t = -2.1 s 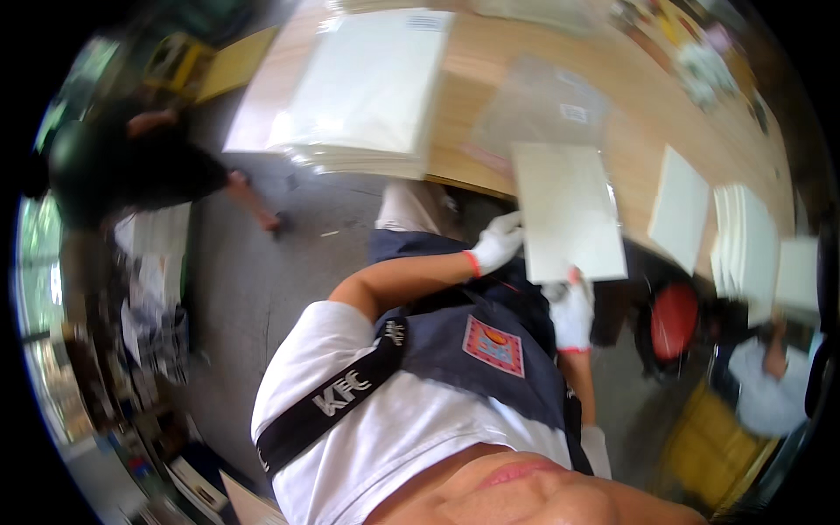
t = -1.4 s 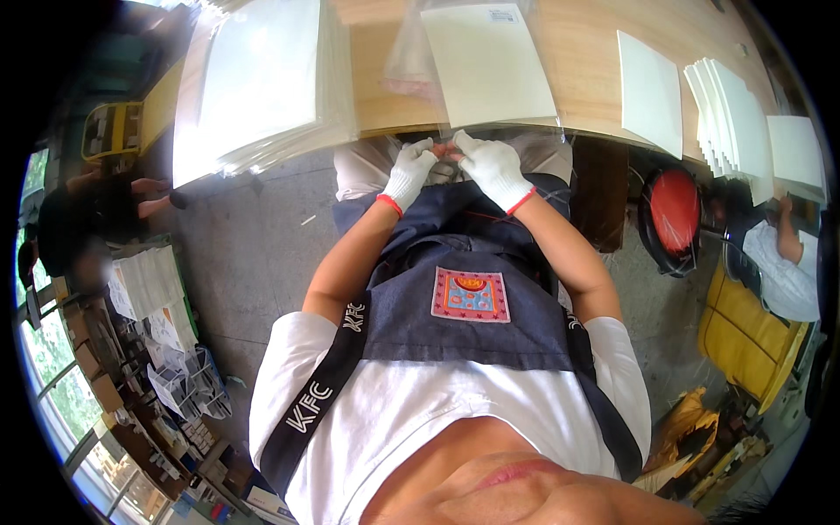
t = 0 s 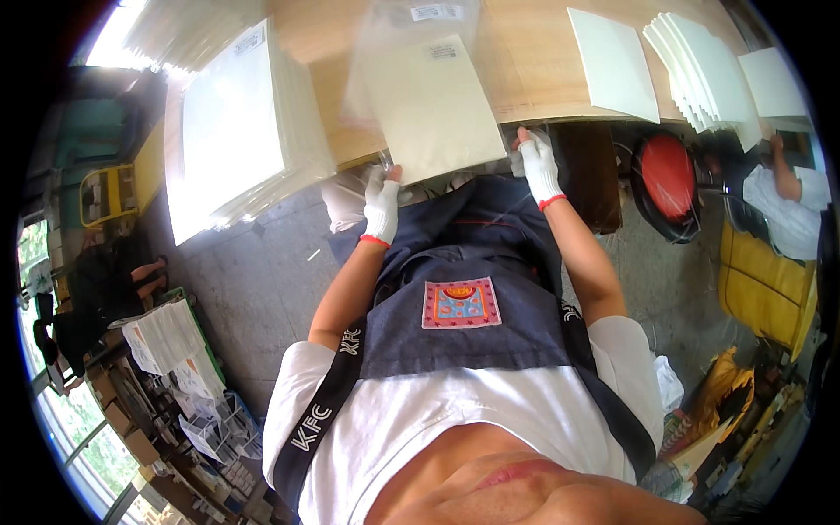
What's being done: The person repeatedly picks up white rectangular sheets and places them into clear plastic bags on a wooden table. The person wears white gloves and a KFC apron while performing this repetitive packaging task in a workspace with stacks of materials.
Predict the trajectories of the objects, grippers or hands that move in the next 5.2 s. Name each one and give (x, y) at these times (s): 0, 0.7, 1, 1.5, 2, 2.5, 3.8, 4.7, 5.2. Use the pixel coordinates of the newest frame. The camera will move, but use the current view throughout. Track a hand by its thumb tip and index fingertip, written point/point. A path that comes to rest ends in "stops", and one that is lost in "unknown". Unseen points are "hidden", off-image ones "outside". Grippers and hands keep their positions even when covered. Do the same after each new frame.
white sheet: (436, 109) (214, 132) stops
clear plastic bag: (436, 109) (214, 132) stops
white sheet: (614, 64) (614, 64) (614, 64) (614, 61) (615, 55) (544, 107) (488, 123) (448, 75) (445, 90)
clear plastic bag: (400, 33) (400, 33) (400, 33) (400, 33) (417, 57) (425, 53) (431, 66) (448, 83) (446, 98)
left hand: (397, 167)/(394, 175) (189, 206)/(180, 184) (204, 212)/(194, 185) (250, 244)/(233, 239) (422, 128)/(422, 106) (420, 112)/(418, 95) (432, 126)/(440, 123) (411, 163)/(422, 164) (390, 175)/(392, 172)
right hand: (515, 132)/(511, 146) (298, 124)/(315, 122) (280, 110)/(289, 66) (583, 92)/(597, 84) (642, 86)/(644, 91) (627, 128)/(606, 114) (545, 164)/(537, 156) (428, 168)/(429, 157) (599, 177)/(598, 174)

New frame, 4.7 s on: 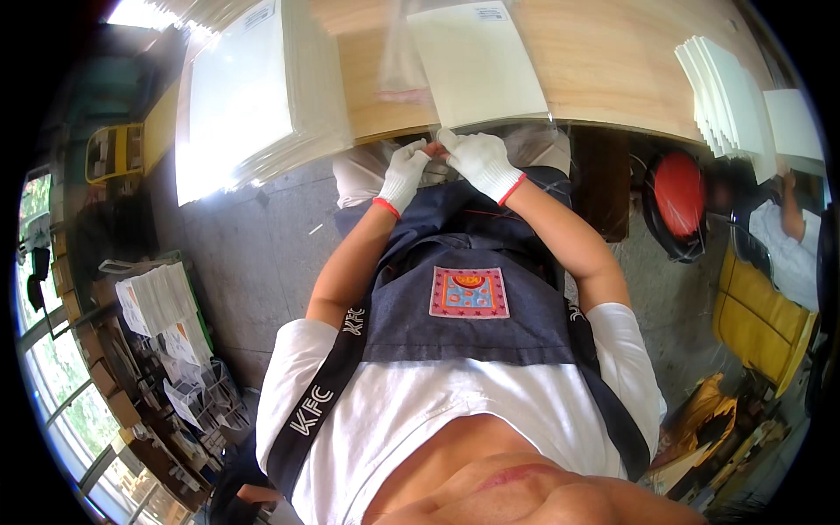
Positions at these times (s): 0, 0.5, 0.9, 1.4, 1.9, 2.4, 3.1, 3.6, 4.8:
white sheet: (478, 64) (472, 78) (468, 77) (463, 91) (258, 70) (233, 86) stops
clear plastic bag: (478, 71) (473, 86) (467, 82) (463, 91) (259, 70) (233, 86) stops
stack of white sheets: (723, 97) (723, 97) (723, 97) (723, 97) (723, 97) (723, 97) (723, 97) (710, 106) (634, 66)
white sheet: hidden hidden hidden hidden hidden hidden (720, 96) (718, 106) (648, 62)
left hand: (429, 147)/(439, 149) (407, 156)/(409, 153) (427, 158)/(425, 151) (416, 146)/(413, 147) (202, 172)/(203, 154) (221, 206)/(213, 199) (615, 72)/(612, 77) (670, 75)/(666, 83) (567, 38)/(567, 34)
right hand: (446, 154)/(448, 142) (613, 186)/(612, 183) (527, 139)/(531, 130) (538, 127)/(529, 139) (378, 93)/(380, 101) (418, 101)/(418, 122) (716, 172)/(710, 169) (744, 167)/(732, 152) (690, 143)/(682, 142)

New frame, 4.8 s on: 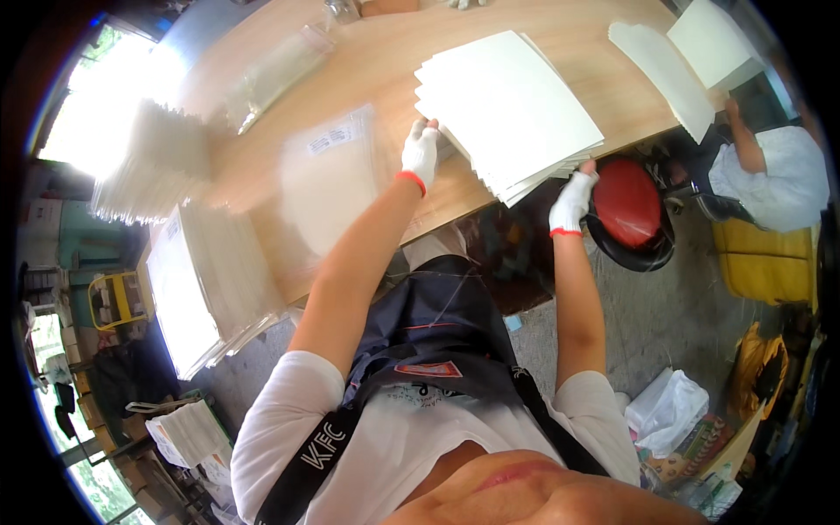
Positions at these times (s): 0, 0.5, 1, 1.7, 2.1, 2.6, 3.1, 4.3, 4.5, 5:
white sheet: (514, 105) (480, 131) (480, 131) (521, 96) (527, 106) (422, 283) (413, 242) (361, 202) (363, 202) (362, 212)
clear plastic bag: (331, 184) (331, 184) (331, 184) (342, 182) (343, 180) (343, 180) (333, 185) (364, 208) (366, 208) (365, 219)
left hand: (433, 125)/(436, 117) (362, 266)/(359, 251) (364, 253)/(357, 230) (347, 256)/(342, 239) (325, 245)/(327, 230) (327, 244)/(328, 230) (334, 254)/(337, 240) (357, 288)/(366, 284) (356, 289)/(366, 286) (338, 300)/(332, 291)
right hand: (598, 161)/(595, 160) outside outside (551, 149)/(551, 159) (575, 147)/(569, 151) (492, 260)/(476, 243) (468, 272)/(458, 265) (370, 293)/(371, 283) (367, 291)/(367, 280) (544, 263)/(545, 257)

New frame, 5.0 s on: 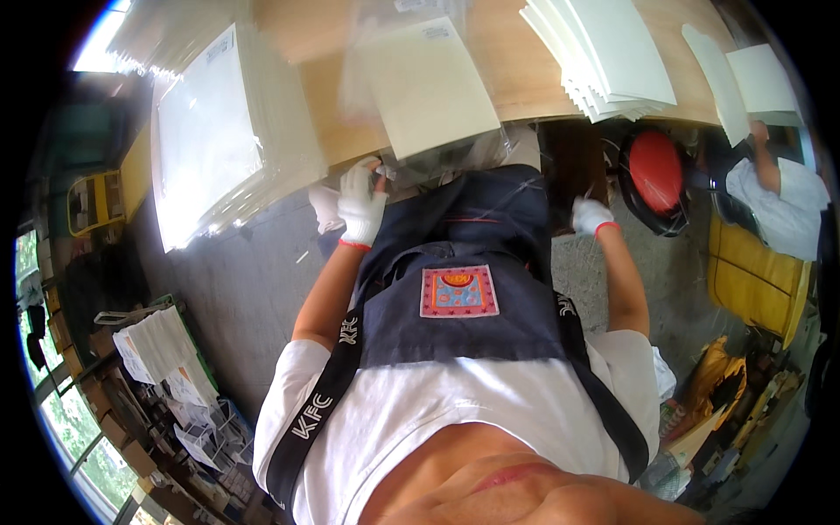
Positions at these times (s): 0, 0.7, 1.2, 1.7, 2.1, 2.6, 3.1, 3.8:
white sheet: (433, 89) (420, 108) (359, 89) (204, 123) stops
clear plastic bag: (434, 97) (420, 108) (359, 89) (204, 123) stops
white sheet: (618, 47) (618, 47) (618, 47) (618, 47) (618, 47) (613, 40) (532, 92) (486, 137)
clear plastic bag: (361, 66) (361, 66) (361, 66) (361, 66) (361, 66) (415, 57) (401, 52) (405, 61)
left hand: (380, 177)/(377, 164) (375, 165)/(372, 163) (327, 190)/(312, 190) (189, 239)/(164, 222) (328, 218)/(327, 200) (406, 127)/(408, 103) (404, 121)/(401, 107) (380, 113)/(388, 105)
right hand: (582, 194)/(583, 190) (489, 130)/(495, 137) (454, 132)/(456, 144) (303, 118)/(311, 137) (630, 106)/(623, 103) (671, 89)/(667, 91) (623, 114)/(606, 102) (554, 160)/(541, 149)

